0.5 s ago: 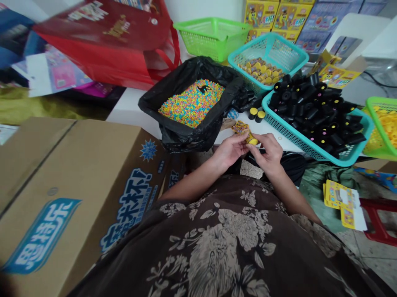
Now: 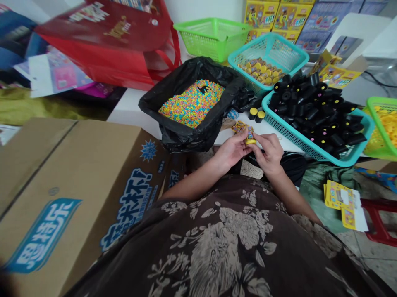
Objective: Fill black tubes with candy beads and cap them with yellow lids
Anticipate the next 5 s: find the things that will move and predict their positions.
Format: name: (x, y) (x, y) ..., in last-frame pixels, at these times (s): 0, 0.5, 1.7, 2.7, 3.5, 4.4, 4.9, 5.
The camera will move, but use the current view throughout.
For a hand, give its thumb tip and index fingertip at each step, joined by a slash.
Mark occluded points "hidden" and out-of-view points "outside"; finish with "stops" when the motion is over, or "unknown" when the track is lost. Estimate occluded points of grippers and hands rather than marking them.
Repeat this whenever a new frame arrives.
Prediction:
black tube with yellow lid: (253, 113) (253, 113) (253, 113) (253, 113) (253, 113) (245, 121) (239, 127) (239, 135)
small yellow printed label: hidden hidden hidden hidden (241, 128) (233, 137) (233, 140) (234, 142)
left hand: (250, 130)/(249, 131) (251, 132)/(250, 136) (261, 53)/(259, 44) (281, 52)/(273, 62) (244, 122)/(234, 124) (238, 135)/(233, 140) (237, 139)/(231, 140) (239, 141)/(233, 141)
right hand: (250, 145)/(250, 134) (250, 144)/(247, 137) (260, 144)/(257, 138) (262, 144)/(258, 141) (242, 136)/(242, 130) (251, 114)/(249, 107) (237, 121)/(246, 118) (237, 130)/(246, 125)

